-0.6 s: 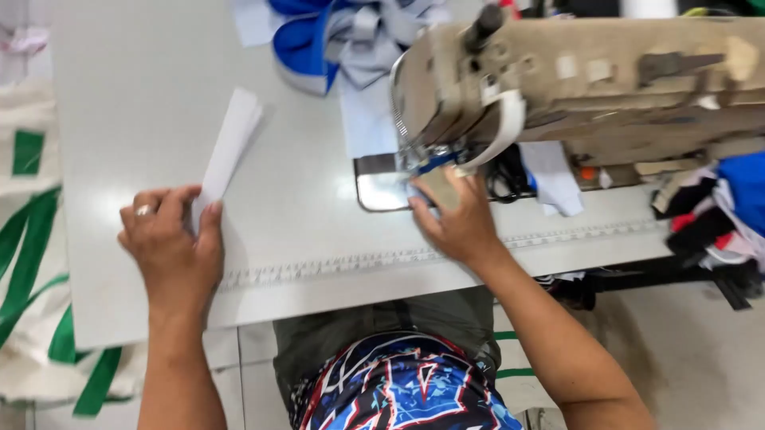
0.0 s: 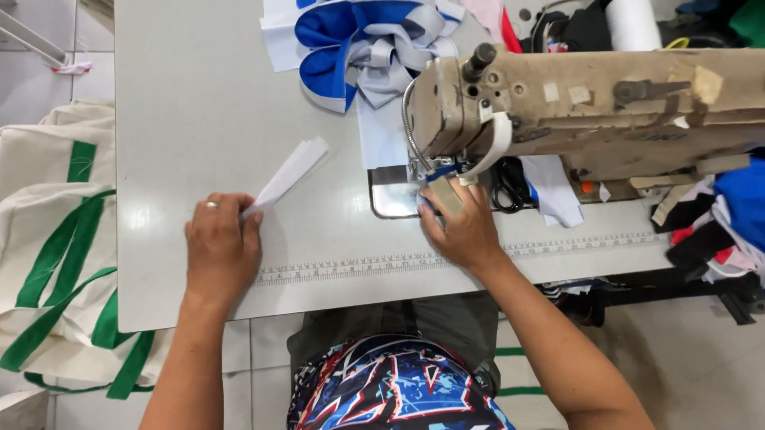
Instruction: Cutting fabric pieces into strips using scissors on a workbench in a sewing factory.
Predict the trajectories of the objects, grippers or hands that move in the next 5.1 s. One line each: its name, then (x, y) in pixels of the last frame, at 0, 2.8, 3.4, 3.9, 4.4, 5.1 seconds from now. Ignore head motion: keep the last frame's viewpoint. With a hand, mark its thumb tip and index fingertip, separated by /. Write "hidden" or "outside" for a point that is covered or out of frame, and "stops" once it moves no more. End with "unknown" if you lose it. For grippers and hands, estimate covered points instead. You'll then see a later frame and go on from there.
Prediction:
black tailor's scissors: (510, 183) (510, 183) (510, 183) (491, 199) (455, 303) (459, 293)
chain of sewn white and blue fabric pieces: (365, 60) (274, 82) (271, 176) (280, 158) (270, 168) (277, 197)
narrow white fabric strip: (287, 174) (538, 197) stops
left hand: (255, 215)/(250, 203) (294, 163)/(287, 136) (345, 264)/(332, 235) (349, 263)/(337, 232) (345, 262)/(331, 233) (328, 293)/(317, 276)

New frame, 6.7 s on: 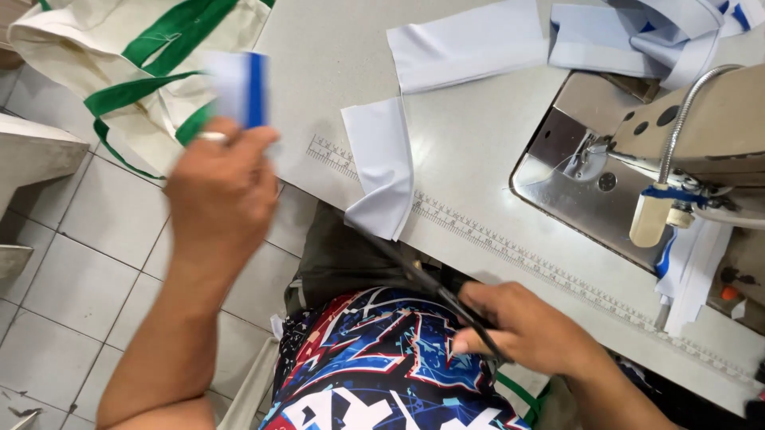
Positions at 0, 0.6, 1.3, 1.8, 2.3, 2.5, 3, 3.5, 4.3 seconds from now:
black tailor's scissors: (430, 284) (505, 272) (467, 274) (535, 287) (565, 292) (548, 278) (474, 284) (469, 245) (540, 286)
chain of sewn white and blue fabric pieces: (466, 50) (458, 86) (528, 103) (594, 100) (594, 100) (600, 104) (528, 126) (543, 123) (629, 111)
large bunch of blue and white fabric pieces: (239, 96) (376, 148) (348, 208) (387, 224) (441, 167) (433, 180) (371, 198) (367, 177) (471, 149)
left hand: (257, 159)/(271, 130) (389, 183)/(362, 196) (353, 237)/(330, 245) (397, 243)/(430, 187) (449, 156)/(423, 115) (438, 175)/(420, 153) (332, 207)/(325, 204) (325, 181)/(328, 167) (433, 171)/(434, 159)
right hand: (454, 340)/(476, 333) (540, 320)/(520, 323) (482, 328)/(495, 319) (580, 356)/(555, 345) (596, 347)/(566, 341) (576, 332)/(553, 330) (505, 333)/(485, 339) (489, 282)/(471, 294) (566, 346)/(537, 335)

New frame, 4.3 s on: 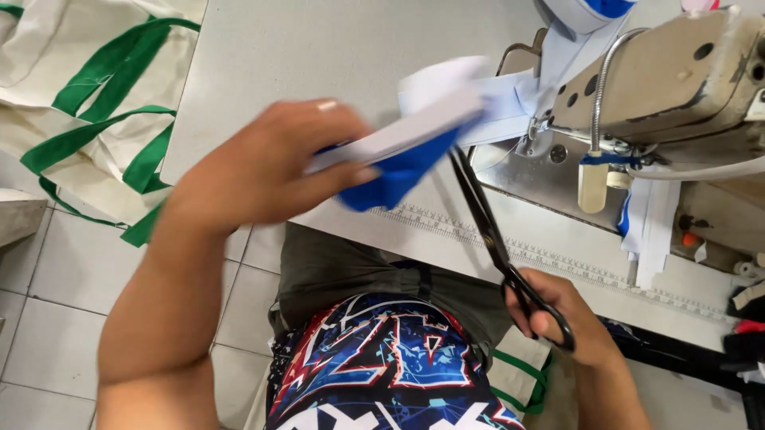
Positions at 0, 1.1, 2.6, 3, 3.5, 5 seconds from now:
black tailor's scissors: (504, 263) (451, 263) (465, 240) (473, 284) (431, 223) (465, 232)
chain of sewn white and blue fabric pieces: (544, 84) (466, 109) (492, 92) (459, 84) (396, 101) (364, 60)
large bunch of blue and white fabric pieces: (406, 143) (306, 166) (339, 130) (339, 162) (282, 188) (328, 203)
left hand: (372, 171)/(374, 159) (300, 188)/(262, 124) (315, 168)/(317, 143) (330, 186)/(317, 152) (270, 210)/(267, 186) (303, 196)/(309, 202)
right hand: (534, 316)/(511, 310) (479, 304)/(469, 311) (468, 282)/(479, 288) (511, 345)/(515, 344) (444, 264)/(463, 267) (499, 272)/(505, 278)

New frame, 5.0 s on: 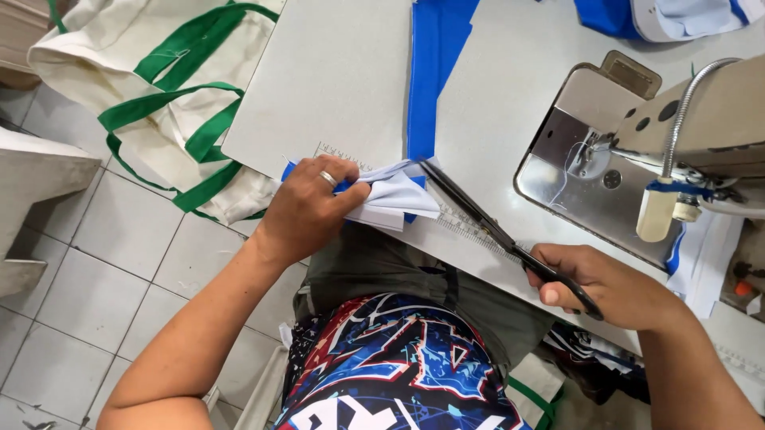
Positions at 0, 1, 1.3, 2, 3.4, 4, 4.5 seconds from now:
black tailor's scissors: (508, 244) (497, 216) (467, 222) (500, 185) (460, 187) stops
chain of sewn white and blue fabric pieces: (436, 60) (432, 65) (425, 80) (468, 29) (422, 69) stops
large bunch of blue and white fabric pieces: (377, 195) (367, 200) (270, 134) (389, 141) (353, 197) (351, 206) (350, 206)
left hand: (353, 184)/(360, 191) (328, 214)/(349, 197) (262, 168)/(252, 119) (413, 156)/(367, 115) (338, 216)/(343, 196) (336, 224)/(341, 201) (335, 227)/(340, 205)
right hand: (541, 288)/(542, 296) (529, 273)/(566, 262) (481, 276)/(497, 278) (511, 231)/(533, 246) (480, 248)/(530, 229) (486, 262)/(523, 228) (495, 242)/(512, 213)

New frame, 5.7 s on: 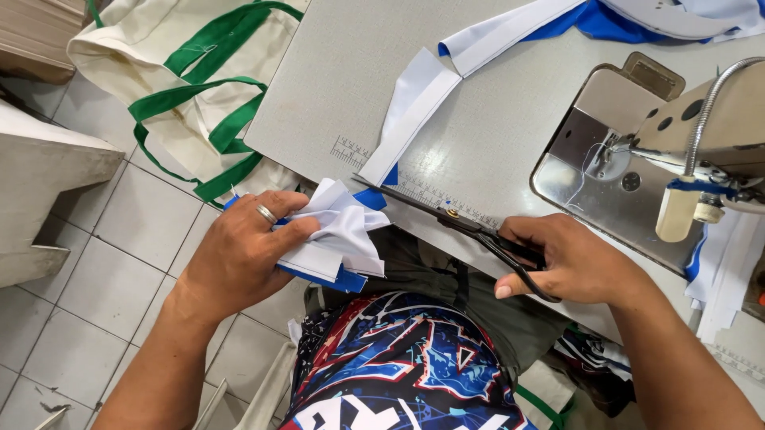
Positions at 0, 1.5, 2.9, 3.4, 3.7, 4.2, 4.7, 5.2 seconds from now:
black tailor's scissors: (460, 222) (515, 167) (518, 236) (562, 221) (490, 261) (530, 274) (562, 224) (506, 298)
chain of sewn white and blue fabric pieces: (460, 60) (460, 60) (460, 60) (540, 100) (514, 134) (527, 123) (543, 107) (500, 83)
large bunch of blue and white fabric pieces: (331, 235) (389, 168) (375, 118) (383, 75) (386, 69) (393, 56) stops
left hand: (317, 248)/(314, 225) (357, 200)/(379, 155) (403, 199)/(355, 75) (397, 107)/(362, 31) unknown
right hand: (494, 287)/(533, 260) (527, 218)/(584, 214) (525, 288)/(572, 292) (570, 284)/(594, 294) (502, 320)/(515, 317) (547, 328)/(566, 330) (564, 283)/(608, 292) (519, 359)/(541, 357)

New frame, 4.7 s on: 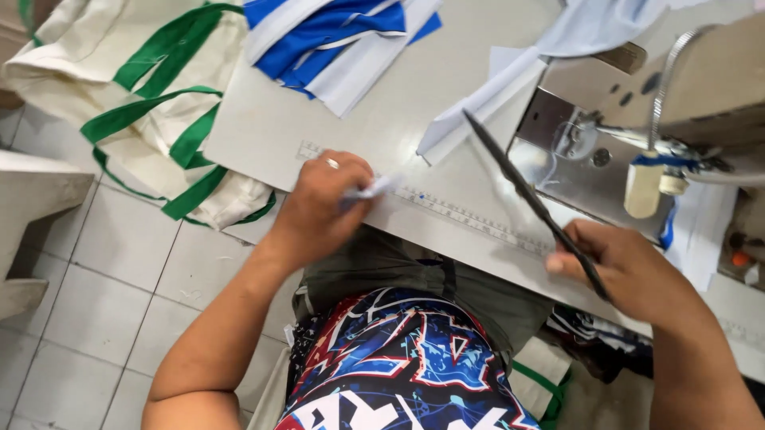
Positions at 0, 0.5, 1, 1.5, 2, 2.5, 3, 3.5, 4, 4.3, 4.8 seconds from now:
black tailor's scissors: (535, 205) (488, 285) (458, 251) (457, 228) (474, 227) (498, 255) (481, 227) (554, 231) (497, 256) (465, 262) (456, 242)
chain of sewn white and blue fabric pieces: (502, 90) (456, 68) (448, 73) (448, 73) (436, 82) (464, 106) (464, 106) (449, 120) (405, 160) (402, 165) (360, 160)
small bunch of white and blue fabric pieces: (368, 191) (387, 170) (355, 189) (354, 190) (359, 186) (362, 178) (361, 183) (329, 166) (298, 203) (354, 239) (286, 247)
left hand: (369, 196)/(365, 190) (407, 182)/(386, 168) (368, 209)/(353, 201) (369, 206)/(356, 179) (359, 189)/(357, 179) (377, 207)/(366, 186) (366, 212)/(358, 199) (342, 187)/(327, 151) (291, 203)/(303, 197) (382, 242)/(375, 242) (307, 238)/(308, 229)
right hand: (542, 265)/(586, 269) (505, 345)/(527, 340) (475, 306)/(503, 302) (478, 281)/(515, 275) (478, 289)/(510, 293) (521, 310)/(548, 311) (505, 281)/(552, 274) (565, 293)/(597, 302) (521, 321)/(550, 323) (491, 314)/(525, 312) (504, 297)/(504, 298)

